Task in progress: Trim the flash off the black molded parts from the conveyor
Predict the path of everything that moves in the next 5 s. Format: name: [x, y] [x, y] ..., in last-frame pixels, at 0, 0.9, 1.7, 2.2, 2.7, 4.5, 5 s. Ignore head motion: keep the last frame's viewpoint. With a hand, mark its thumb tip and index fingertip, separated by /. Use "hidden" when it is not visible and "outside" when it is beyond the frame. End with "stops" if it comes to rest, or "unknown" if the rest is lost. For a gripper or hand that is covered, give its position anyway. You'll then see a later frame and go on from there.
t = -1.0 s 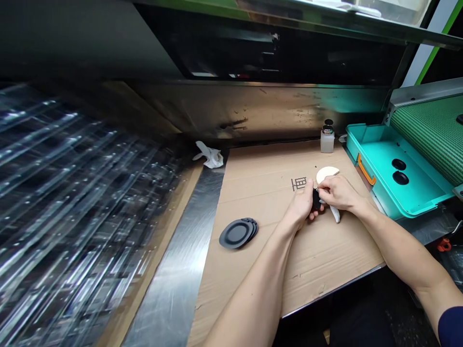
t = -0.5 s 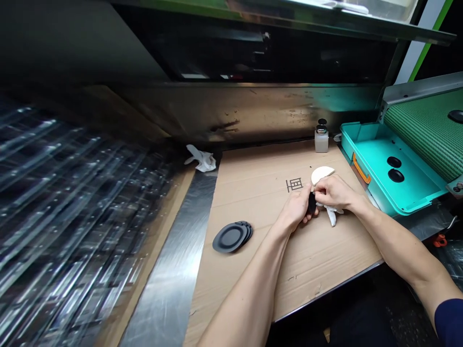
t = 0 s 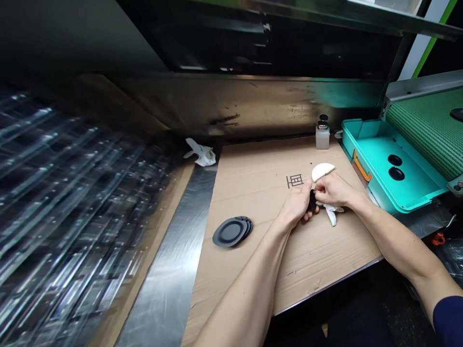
black round molded part: [313, 200] [291, 188] [293, 187] [291, 186] [298, 189] [270, 169] [269, 168]
cream half-round sponge: [323, 171] [323, 171] [313, 189] [300, 178] [310, 176] [323, 176] hidden
small thin trimming tool: [315, 189] [331, 170] hidden hidden hidden hidden hidden
left hand: [312, 182]/[319, 205] [280, 177]/[302, 179] [283, 181]/[293, 175] [280, 183]/[289, 175] [290, 180]/[297, 178] [275, 167]/[259, 164] [391, 183]/[384, 178]
right hand: [319, 195]/[319, 200] [331, 173]/[328, 172] [311, 192]/[311, 184] [305, 192]/[301, 186] [313, 187]/[309, 183] [317, 186]/[316, 181] unknown

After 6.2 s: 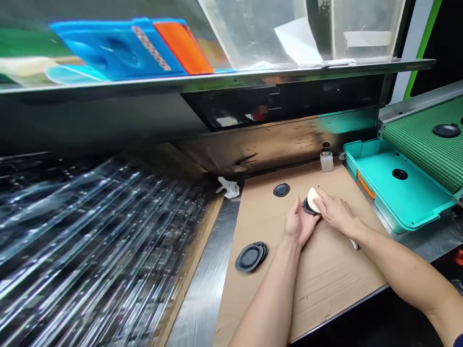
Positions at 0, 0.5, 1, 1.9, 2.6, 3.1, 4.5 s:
black round molded part: [310, 206] [305, 211] [305, 205] [305, 212] [317, 222] [318, 220] [313, 215]
cream half-round sponge: [313, 199] [309, 206] [312, 205] hidden [329, 193] stops
small thin trimming tool: hidden hidden hidden [321, 200] [319, 212] [317, 207] [319, 205]
left hand: [301, 194]/[314, 192] [304, 198]/[312, 194] [298, 199]/[304, 194] [300, 204]/[315, 203] [316, 203]/[323, 220] [316, 203]/[325, 215] [305, 197]/[323, 206]
right hand: [316, 197]/[316, 188] [312, 203]/[317, 194] [315, 204]/[317, 198] [320, 202]/[321, 207] [321, 213]/[324, 216] [320, 212]/[322, 216] [319, 206]/[318, 209]

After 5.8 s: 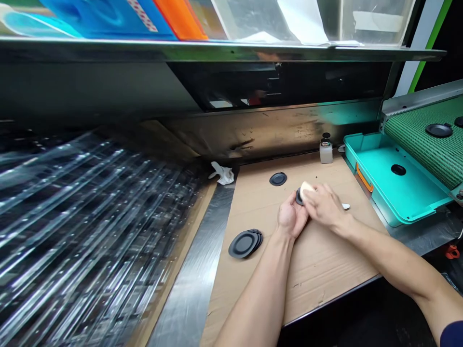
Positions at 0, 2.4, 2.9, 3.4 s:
black round molded part: [300, 197] [283, 179] [280, 180] [278, 181]
black round molded part: [438, 130] [438, 130] [375, 161] [322, 187]
cream half-round sponge: [307, 191] [333, 184] stops
left hand: [297, 192]/[308, 187] [290, 184]/[275, 171] [431, 135]/[421, 130] [317, 167]/[325, 177]
right hand: [304, 203]/[302, 199] [332, 189]/[333, 186] unknown

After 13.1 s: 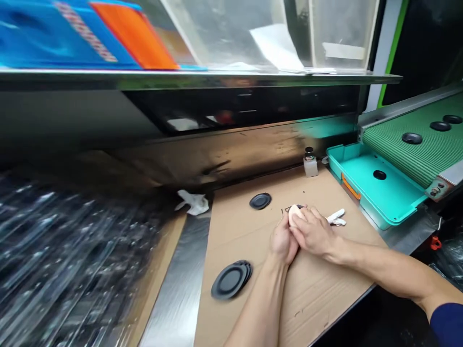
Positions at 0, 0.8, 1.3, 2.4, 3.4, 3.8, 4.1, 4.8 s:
black round molded part: [297, 212] [293, 215] [289, 214] [299, 226] [305, 228] [309, 228] [310, 226] [300, 221]
cream half-round sponge: [294, 213] [294, 203] [294, 213] [312, 200] stops
left hand: [287, 209]/[298, 203] [288, 208]/[296, 203] [281, 209]/[290, 201] [287, 208]/[305, 215] [294, 204]/[310, 219] [294, 204]/[311, 219] [294, 203]/[311, 219] [283, 207]/[303, 214]
right hand: [295, 215]/[293, 210] [297, 207]/[292, 199] [298, 208]/[293, 202] [302, 214]/[302, 217] [310, 148]/[309, 150] [309, 149]/[311, 151] unknown

